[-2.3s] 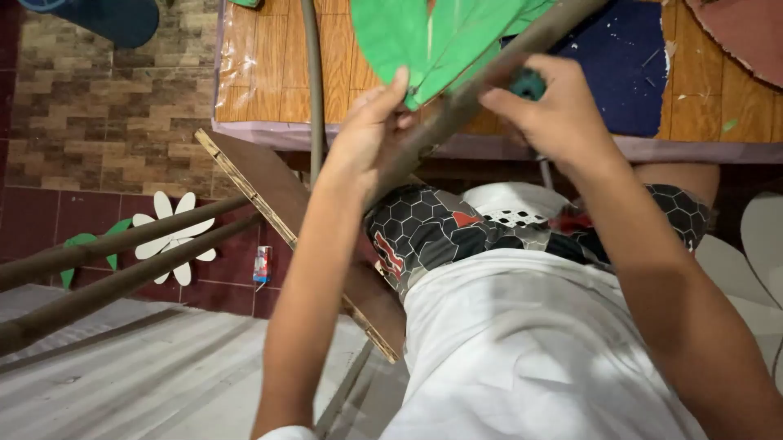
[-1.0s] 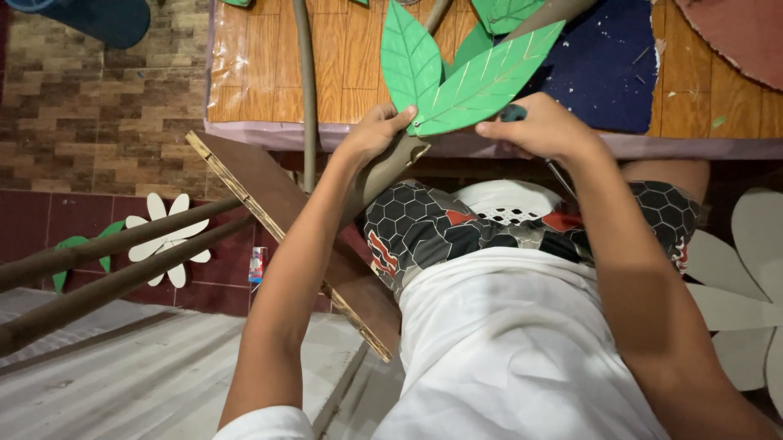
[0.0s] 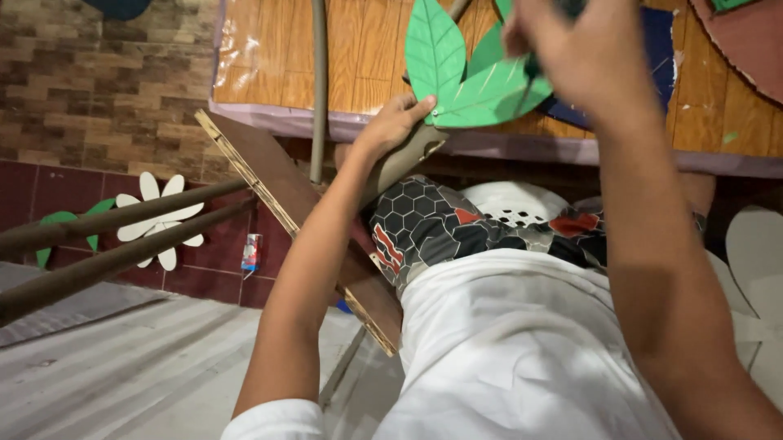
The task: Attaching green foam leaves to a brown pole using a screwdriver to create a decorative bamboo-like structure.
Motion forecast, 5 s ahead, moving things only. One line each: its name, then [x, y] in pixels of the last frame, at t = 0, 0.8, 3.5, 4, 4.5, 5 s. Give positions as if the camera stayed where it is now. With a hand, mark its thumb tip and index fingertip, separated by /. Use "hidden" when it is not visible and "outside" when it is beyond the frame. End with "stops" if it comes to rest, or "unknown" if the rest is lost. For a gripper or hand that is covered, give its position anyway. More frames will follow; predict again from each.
green-handled screwdriver: [532, 67] [456, 40] hidden [438, 58] [424, 48] [438, 55]
left hand: [436, 97]/[430, 117] [443, 99]/[448, 105] [438, 100]/[438, 114] [440, 100]/[444, 110] [439, 99]/[446, 104] [439, 100]/[442, 113]
right hand: outside/[512, 44] outside unknown

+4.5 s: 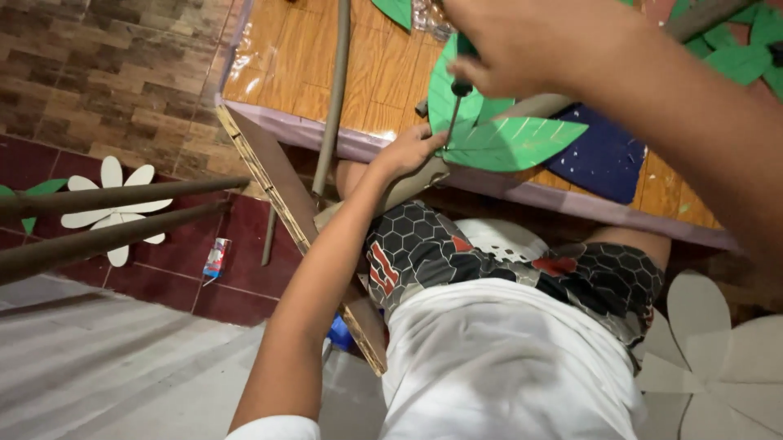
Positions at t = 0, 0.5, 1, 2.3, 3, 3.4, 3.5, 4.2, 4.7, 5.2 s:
green-handled screwdriver: [461, 84] [471, 93] [455, 99] [454, 104] [456, 102] [442, 84] [451, 96] [454, 100] [470, 95] [485, 90]
green foam leaf pair: [485, 130] [485, 133] [487, 135] [484, 134] [484, 137] [488, 147] [493, 137] [488, 134] stops
right hand: [459, 84]/[461, 36] [462, 69]/[495, 39] [467, 94]/[452, 63] [470, 103]/[459, 66] [419, 35]/[456, 82] [424, 93]/[438, 71] [468, 91]/[462, 69] [474, 98]/[452, 69] unknown

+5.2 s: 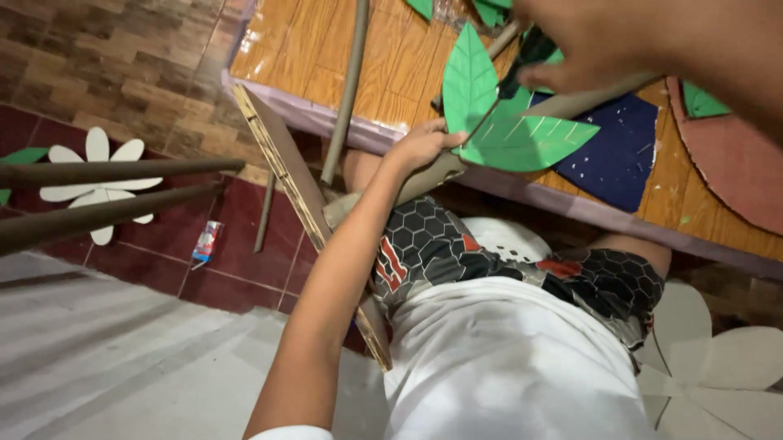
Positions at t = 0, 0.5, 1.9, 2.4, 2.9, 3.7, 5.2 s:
green-handled screwdriver: [509, 86] [481, 92] [493, 99] [460, 101] [481, 91] [516, 90] [484, 95]
green foam leaf pair: [502, 127] [508, 143] [499, 137] [511, 155] [499, 137] [505, 132] [509, 138]
right hand: [522, 79]/[521, 18] [485, 82]/[486, 39] [510, 94]/[517, 64] [459, 128]/[439, 61] [492, 86]/[473, 44] [528, 82]/[553, 49] [496, 72]/[502, 56]

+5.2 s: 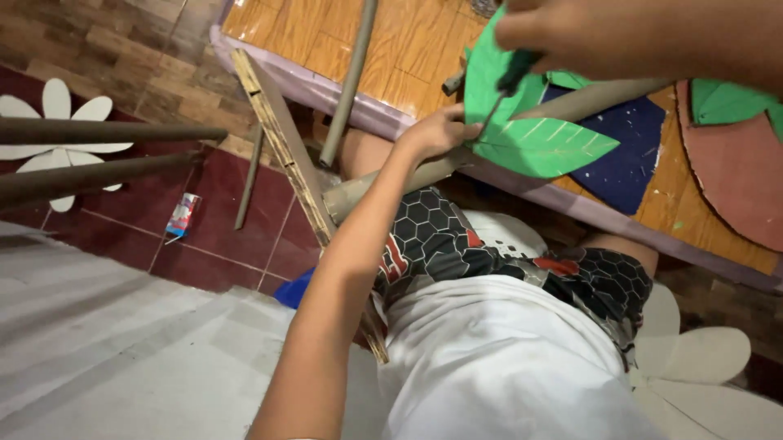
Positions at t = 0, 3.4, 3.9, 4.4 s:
green-handled screwdriver: [509, 82] [524, 79] [529, 83] [523, 92]
left hand: [484, 126]/[488, 126] [475, 133]/[478, 127] [474, 132]/[477, 127] [476, 131]/[470, 133]
right hand: [525, 57]/[534, 39] [516, 113]/[567, 56] [519, 68]/[576, 54] [529, 97]/[528, 66]

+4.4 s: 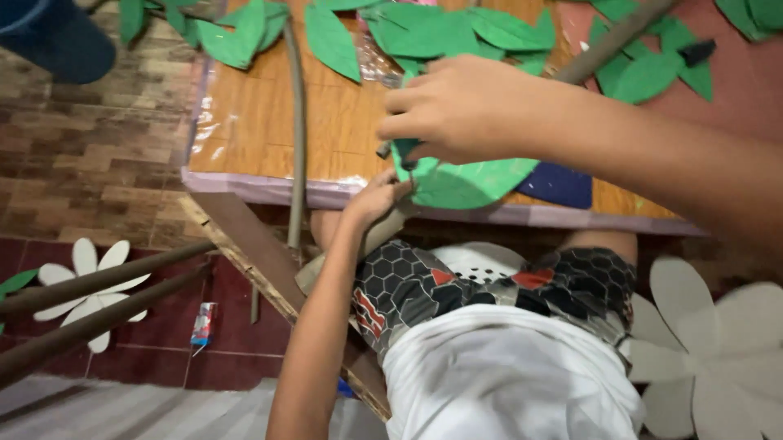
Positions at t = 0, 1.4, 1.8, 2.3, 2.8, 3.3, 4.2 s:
green foam leaf pair: [455, 181] [448, 182] [448, 184] [439, 182] [434, 181] [432, 184] [435, 178]
left hand: [414, 182]/[411, 184] [412, 184]/[412, 182] [412, 182]/[395, 163] [404, 172]/[403, 164] [384, 168]/[388, 181] [396, 169]/[393, 179] [380, 160]/[393, 162]
right hand: [414, 157]/[402, 136] [417, 141]/[382, 94] [432, 126]/[403, 121] [427, 121]/[398, 112] [433, 114]/[412, 127] [424, 134]/[414, 121] [426, 104]/[397, 111]

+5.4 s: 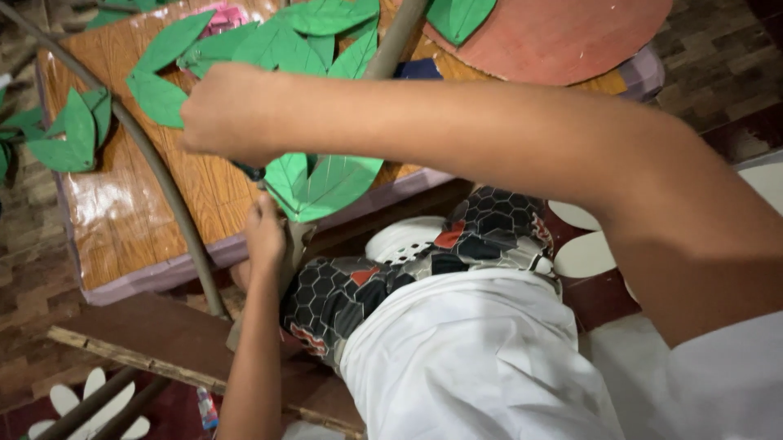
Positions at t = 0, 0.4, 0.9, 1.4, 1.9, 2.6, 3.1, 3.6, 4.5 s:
green-handled screwdriver: [253, 172] [256, 174] [261, 171] [276, 154] [253, 188] [252, 185] [242, 200] [238, 191] [232, 174]
green foam leaf pair: [318, 183] [323, 179] [321, 172] [321, 165] [328, 180] [326, 182] [331, 182] [329, 187] [326, 196]
left hand: [264, 196]/[277, 203] [283, 196]/[278, 218] [283, 194]/[273, 220] [283, 195]/[272, 218] [294, 197]/[282, 218] [293, 196]/[286, 212] [292, 197]/[284, 215] [273, 201]/[292, 201] [294, 196]/[282, 216]
right hand: [239, 131]/[234, 139] [259, 162]/[222, 150] [247, 171]/[246, 133] [274, 150]/[264, 109] [253, 181]/[238, 169] [257, 175]/[238, 166] [244, 170]/[219, 183] [211, 227]/[225, 186] [214, 178]/[225, 143]

